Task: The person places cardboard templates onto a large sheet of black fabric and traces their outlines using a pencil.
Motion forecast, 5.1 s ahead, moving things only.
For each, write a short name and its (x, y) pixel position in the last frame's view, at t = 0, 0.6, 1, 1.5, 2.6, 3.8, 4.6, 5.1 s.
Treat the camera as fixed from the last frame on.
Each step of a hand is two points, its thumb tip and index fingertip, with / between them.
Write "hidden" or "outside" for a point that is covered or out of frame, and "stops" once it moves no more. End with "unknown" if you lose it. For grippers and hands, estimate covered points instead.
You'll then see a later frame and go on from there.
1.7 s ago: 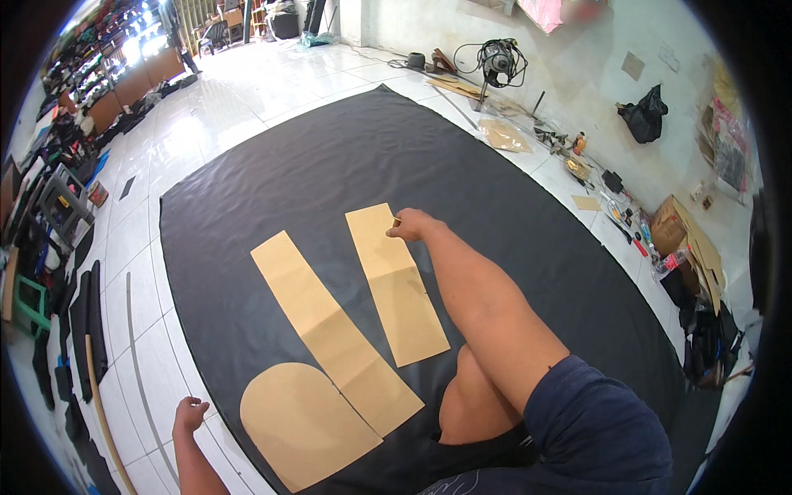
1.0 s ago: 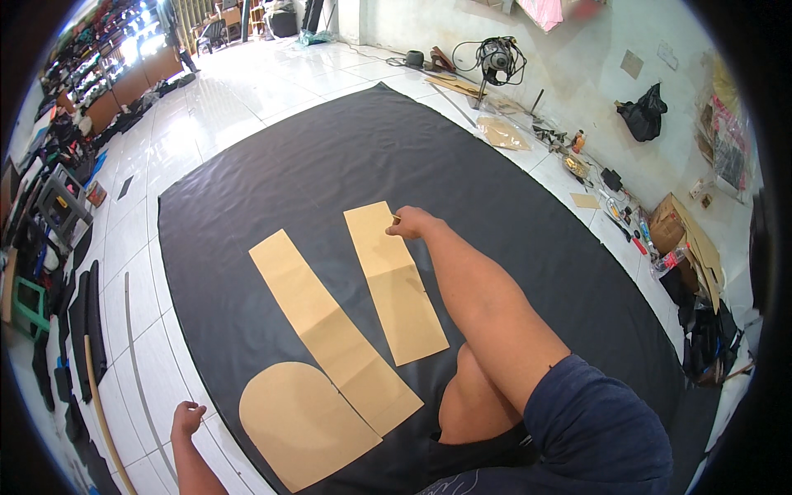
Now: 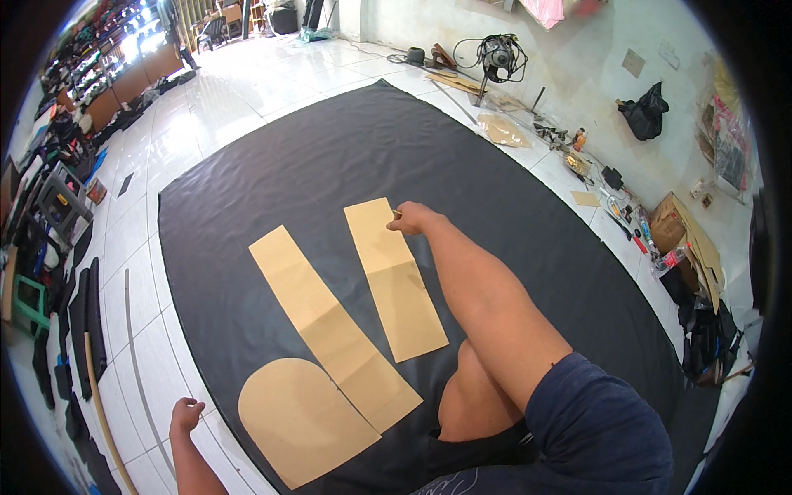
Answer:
short tapered cardboard template: (395, 277) (395, 277) (395, 277) (395, 277) (395, 277) (395, 277) (398, 275) (447, 307)
pencil: (396, 212) (397, 213) (397, 212) (402, 212) (407, 211) (403, 216) (417, 255) (508, 276)
left hand: (202, 406)/(195, 405) (202, 406)/(195, 406) (192, 413)/(195, 407) (191, 418)/(195, 412) (201, 407)/(196, 406) (256, 377)/(248, 367) (312, 401)/(306, 389) (356, 416)/(353, 415)
right hand: (388, 227)/(399, 222) (390, 229)/(397, 219) (389, 227)/(401, 222) (390, 227)/(402, 223) (398, 225)/(409, 224) (404, 232)/(412, 221) (412, 274)/(418, 253) (489, 278)/(486, 281)

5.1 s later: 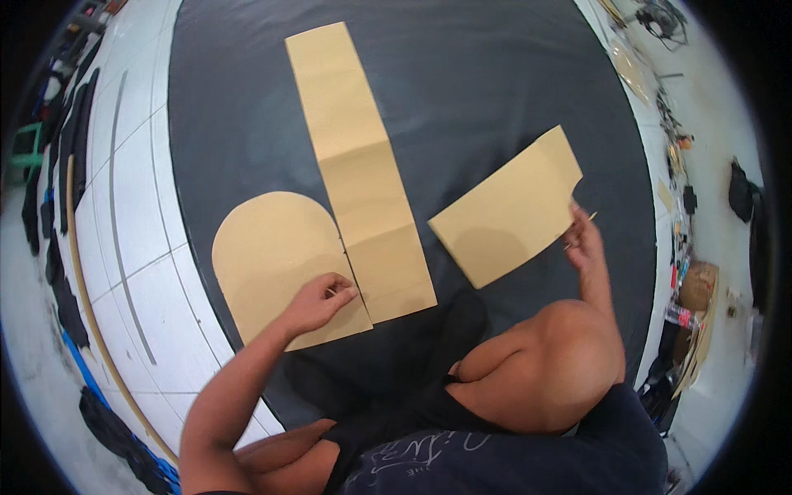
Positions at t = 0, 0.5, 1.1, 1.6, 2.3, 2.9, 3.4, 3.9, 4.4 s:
short tapered cardboard template: (514, 208) (475, 253) (475, 253) (526, 256) (583, 236) (593, 208) (607, 216) (504, 205) (494, 209)
pencil: (589, 218) (515, 285) (496, 289) (544, 291) (609, 266) (613, 230) (630, 241) (540, 243) (545, 246)
left hand: (352, 294)/(348, 288) (342, 286)/(336, 266) (346, 290)/(337, 256) (343, 289)/(332, 253) (337, 283)/(329, 253) (342, 287)/(332, 257) (342, 292)/(330, 262) (356, 285)/(345, 256) (343, 282)/(341, 253)
right hand: (570, 205)/(563, 205) (490, 273)/(491, 276) (473, 290)/(472, 298) (532, 297)/(503, 308) (599, 248)/(598, 249) (607, 223)/(605, 230) (612, 223)/(612, 226) (525, 230)/(529, 226) (527, 236)/(532, 231)

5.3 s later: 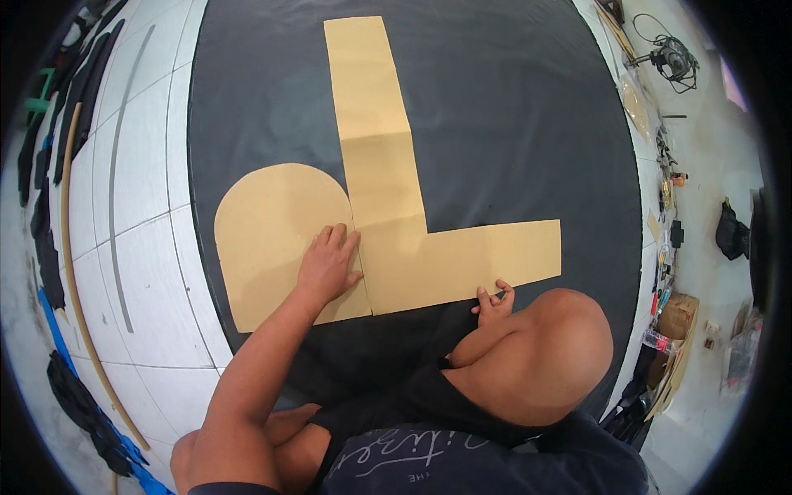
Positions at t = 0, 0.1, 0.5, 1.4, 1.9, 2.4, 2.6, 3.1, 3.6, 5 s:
left hand: (359, 275)/(356, 234) (360, 275)/(355, 234) (363, 277)/(355, 234) (360, 279)/(352, 236) (360, 277)/(353, 235) (362, 277)/(355, 235) (361, 278)/(353, 235) (360, 279)/(352, 237) (357, 277)/(351, 237) (204, 178)/(199, 157)
right hand: (481, 288)/(497, 283) (480, 289)/(495, 284) (477, 288)/(493, 283) (480, 286)/(494, 283) (480, 285)/(493, 283) (481, 286)/(494, 282) (480, 285)/(494, 281) (477, 286)/(490, 284) (474, 283)/(488, 281) (460, 332)/(465, 331)

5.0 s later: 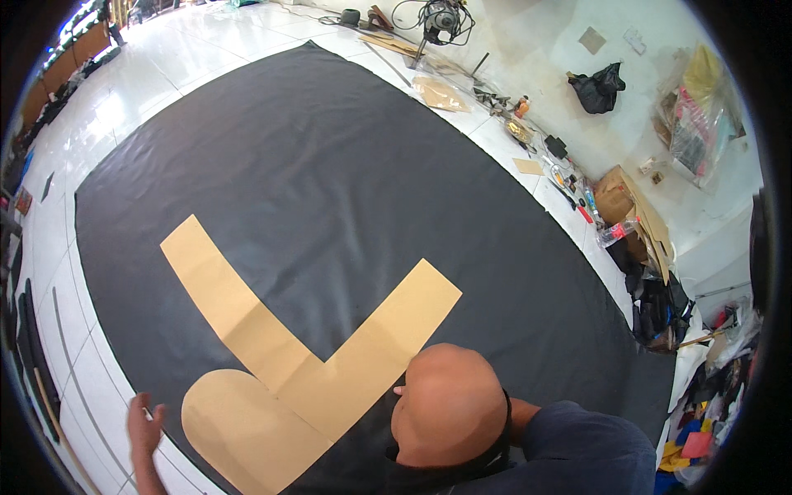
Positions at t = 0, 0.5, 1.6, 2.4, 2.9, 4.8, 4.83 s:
left hand: (159, 412)/(146, 399) (163, 484)/(161, 486) (161, 474)/(158, 473) stops
right hand: (426, 400)/(432, 396) (430, 389)/(436, 385) (442, 382)/(448, 379) (418, 369)/(425, 366) (415, 364)/(422, 362) (433, 374)/(439, 376) (432, 374)/(438, 375)

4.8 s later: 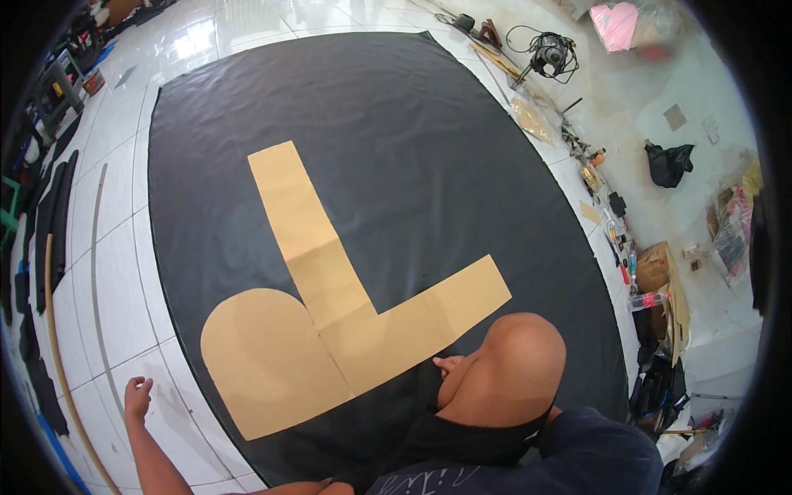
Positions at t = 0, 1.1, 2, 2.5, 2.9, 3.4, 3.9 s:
short tapered cardboard template: (424, 324) (424, 324) (426, 322) (428, 319) (437, 320) (430, 321) (405, 275)
right hand: (461, 363)/(463, 367) (443, 353)/(447, 358) (451, 333)/(454, 343) (438, 338)/(444, 349) (445, 339)/(450, 349) (452, 335)/(454, 336) (435, 290)/(438, 287)

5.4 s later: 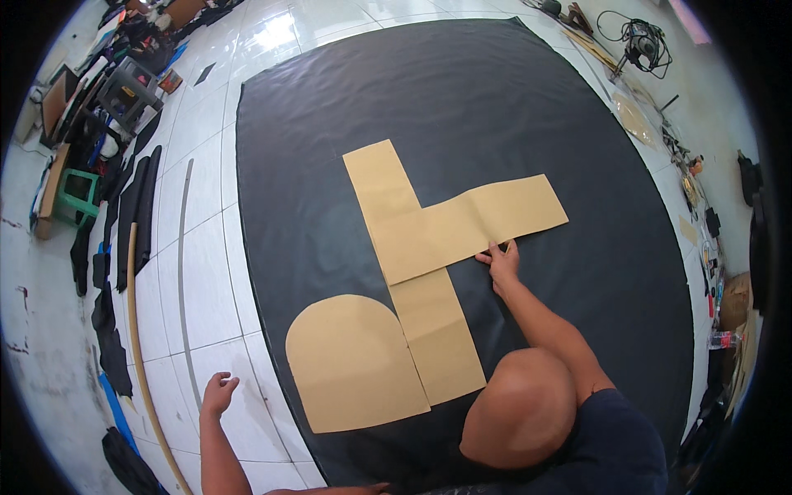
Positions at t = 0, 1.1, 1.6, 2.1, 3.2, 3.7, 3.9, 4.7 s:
short tapered cardboard template: (473, 223) (455, 170) (454, 172) (457, 169) (579, 287) stops
left hand: (237, 381)/(228, 376) (230, 407)/(219, 406) (227, 416)/(217, 412) (223, 417)/(214, 413) (224, 367)/(215, 363) (223, 353)/(217, 349) stops
right hand: (492, 241)/(497, 235) (469, 187)/(473, 181) (469, 187)/(474, 182) (469, 185)/(471, 181) (597, 308)/(594, 310) stops

